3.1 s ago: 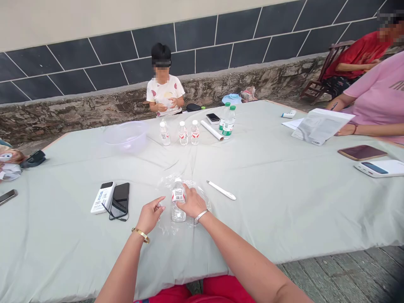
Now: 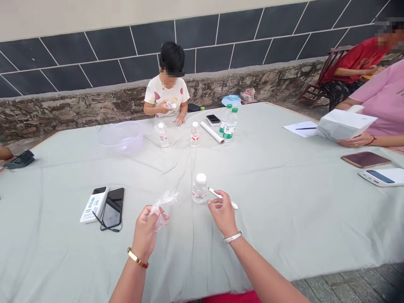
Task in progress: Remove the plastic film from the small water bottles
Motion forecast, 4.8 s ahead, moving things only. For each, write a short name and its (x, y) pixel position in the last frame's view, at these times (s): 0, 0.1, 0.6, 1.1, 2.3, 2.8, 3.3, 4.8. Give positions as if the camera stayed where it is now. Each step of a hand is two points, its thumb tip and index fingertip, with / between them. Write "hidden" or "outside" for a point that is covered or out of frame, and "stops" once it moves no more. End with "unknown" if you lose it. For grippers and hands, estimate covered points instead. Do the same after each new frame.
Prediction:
small water bottle with red label: (200, 189) (200, 189) (194, 179) (183, 141) (183, 137) stops
small water bottle with red label: (163, 135) (163, 135) (163, 135) (163, 135) (164, 134) (172, 165) (179, 196) (185, 193)
white utility knife: (224, 199) (224, 199) (224, 199) (224, 199) (224, 199) (224, 199) (224, 199) (195, 177)
clear plastic film: (162, 209) (162, 208) (157, 210) (159, 210) (128, 137) stops
clear plastic film: hidden hidden hidden hidden (166, 136) (175, 164) (179, 185) (186, 189)
left hand: (161, 210)/(160, 211) (159, 207)/(157, 207) (154, 197)/(156, 192) (157, 199)/(154, 191) unknown
right hand: (205, 204)/(208, 192) (203, 201)/(210, 189) (192, 191)/(196, 182) (180, 151)/(186, 145) (164, 146)/(168, 140) (176, 180)/(177, 171) (180, 212)/(179, 199) (197, 178)/(195, 176)

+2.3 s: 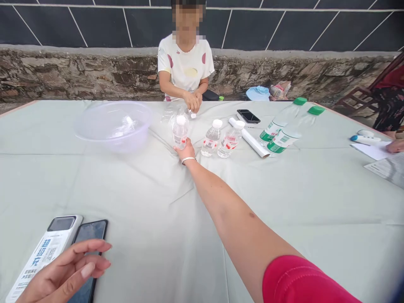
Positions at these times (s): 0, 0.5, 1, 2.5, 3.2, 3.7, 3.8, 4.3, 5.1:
small water bottle with red label: (181, 132) (201, 214) outside (218, 267) (214, 279) (200, 292) (197, 295) (171, 284) (187, 271)
white utility knife: (288, 287) (288, 287) (288, 287) (237, 234) (275, 265) (281, 275) stops
clear plastic film: (179, 132) (194, 189) (204, 244) (209, 237) (204, 247) (210, 266) (212, 272) (197, 279) (162, 260)
right hand: (174, 147)/(182, 138) (193, 219)/(196, 200) outside/(199, 265) (239, 233)/(230, 223) (280, 279)/(273, 257) (243, 275)/(236, 254) (250, 280)/(239, 254) (232, 283)/(216, 278) (187, 263)/(201, 225)

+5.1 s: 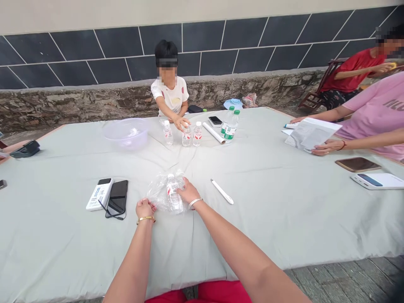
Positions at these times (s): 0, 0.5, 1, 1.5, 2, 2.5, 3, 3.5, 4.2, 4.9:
small water bottle with red label: (174, 193) (177, 192) (188, 182) (192, 175) (192, 175) (192, 175) (190, 156) (187, 133) stops
small water bottle with red label: (168, 133) (168, 133) (168, 133) (168, 133) (168, 133) (168, 133) (168, 133) (168, 133) (170, 131) (177, 174)
clear plastic film: (162, 194) (165, 193) (164, 198) (171, 212) (165, 221) (167, 195) (147, 170) (149, 159) (137, 134) hidden
clear plastic film: (167, 133) (167, 133) (167, 133) (167, 133) (167, 133) (167, 133) (167, 133) (167, 133) (169, 130) (178, 171)
left hand: (146, 198)/(147, 199) (155, 196)/(154, 190) (142, 210)/(143, 207) (159, 229)/(160, 227) (158, 195)/(154, 196) (166, 189)/(164, 186) (148, 171)/(144, 166) (149, 158)/(147, 161) (139, 133)/(137, 136) (170, 186)/(170, 185)
right hand: (174, 190)/(183, 178) (172, 192)/(174, 179) (186, 185)/(193, 172) (191, 187)/(194, 174) (171, 221)/(172, 225) (185, 197)/(181, 192) (185, 164)/(191, 158) (184, 140)/(192, 136) (167, 140)/(174, 135) (176, 186)/(178, 181)

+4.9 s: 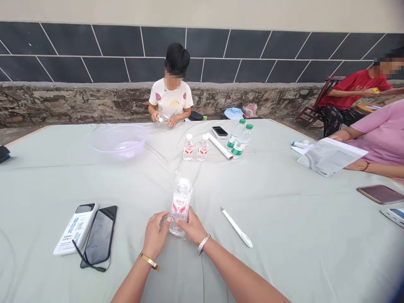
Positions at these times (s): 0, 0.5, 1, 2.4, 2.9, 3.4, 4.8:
small water bottle with red label: (181, 207) (189, 232) (189, 233) (188, 234) (183, 233) (180, 231) (198, 215)
white utility knife: (237, 227) (230, 220) (203, 205) (236, 226) stops
clear plastic film: (181, 202) (190, 231) (191, 237) (191, 245) (200, 253) (192, 257) hidden
left hand: (169, 217)/(169, 213) (186, 228)/(179, 226) (180, 228)/(178, 228) (178, 227)/(176, 225) (173, 228)/(170, 218) (180, 225)/(169, 212) unknown
right hand: (176, 218)/(179, 208) (222, 222)/(226, 215) (204, 207)/(201, 202) (197, 234)/(199, 235) (219, 242)/(213, 232) (199, 226)/(193, 215) (192, 219)/(206, 199)

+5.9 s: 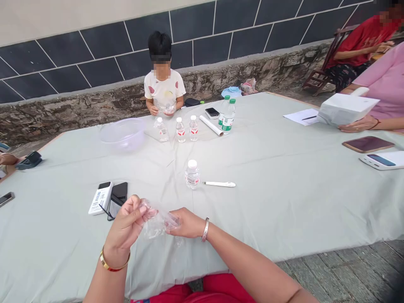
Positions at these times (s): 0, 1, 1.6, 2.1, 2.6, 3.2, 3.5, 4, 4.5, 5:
small water bottle with red label: (161, 130) (161, 130) (161, 130) (161, 130) (161, 130) (161, 130) (163, 128) (152, 151) (176, 189) (179, 191)
small water bottle with red label: (193, 175) (193, 175) (190, 170) (173, 136) stops
white utility knife: (220, 183) (220, 183) (220, 183) (220, 183) (220, 183) (220, 183) (220, 183) (220, 183) (220, 183) (204, 175)
clear plastic film: (158, 221) (171, 207) (155, 192) (157, 192) (141, 161) (128, 134) hidden hidden hidden hidden
clear plastic film: (158, 130) (158, 130) (158, 130) (158, 130) (158, 130) (158, 130) (161, 128) (151, 151) (175, 188) (179, 191)
left hand: (149, 207)/(138, 211) (170, 203)/(168, 201) (155, 186)/(153, 186) (157, 183)/(157, 186) unknown
right hand: (167, 231)/(165, 228) (181, 206)/(176, 201) (188, 180)/(194, 169) (172, 147)/(179, 139) (171, 151)/(171, 146) (164, 154)/(162, 148) (161, 140)/(171, 135) (156, 164)/(159, 158) (184, 193)/(186, 196) (207, 178)/(208, 179)

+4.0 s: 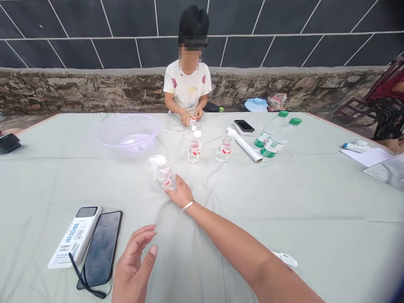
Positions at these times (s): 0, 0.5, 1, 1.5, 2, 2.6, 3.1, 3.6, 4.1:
small water bottle with red label: (165, 174) (208, 290) (209, 281) (208, 277) (210, 279) (212, 283) (209, 279) (197, 292) (193, 297)
white utility knife: (284, 258) (284, 258) (251, 246) outside (281, 287) outside stops
clear plastic film: (162, 173) (206, 283) (207, 277) (205, 274) (208, 276) (211, 284) (227, 296) (207, 294) (200, 294)
left hand: (155, 245)/(153, 237) (197, 263)/(188, 247) (200, 258)/(185, 241) (201, 255)/(188, 243) (202, 255)/(188, 243) (199, 253)/(187, 244) (197, 253)/(187, 244) (170, 251)/(163, 242) (171, 250)/(171, 258)
right hand: (165, 188)/(169, 178) (210, 269)/(208, 265) (249, 244)/(245, 240) outside (245, 263)/(243, 241) (219, 255)/(222, 238) (243, 257)/(235, 237) (213, 264)/(199, 246) (189, 266)/(187, 236)

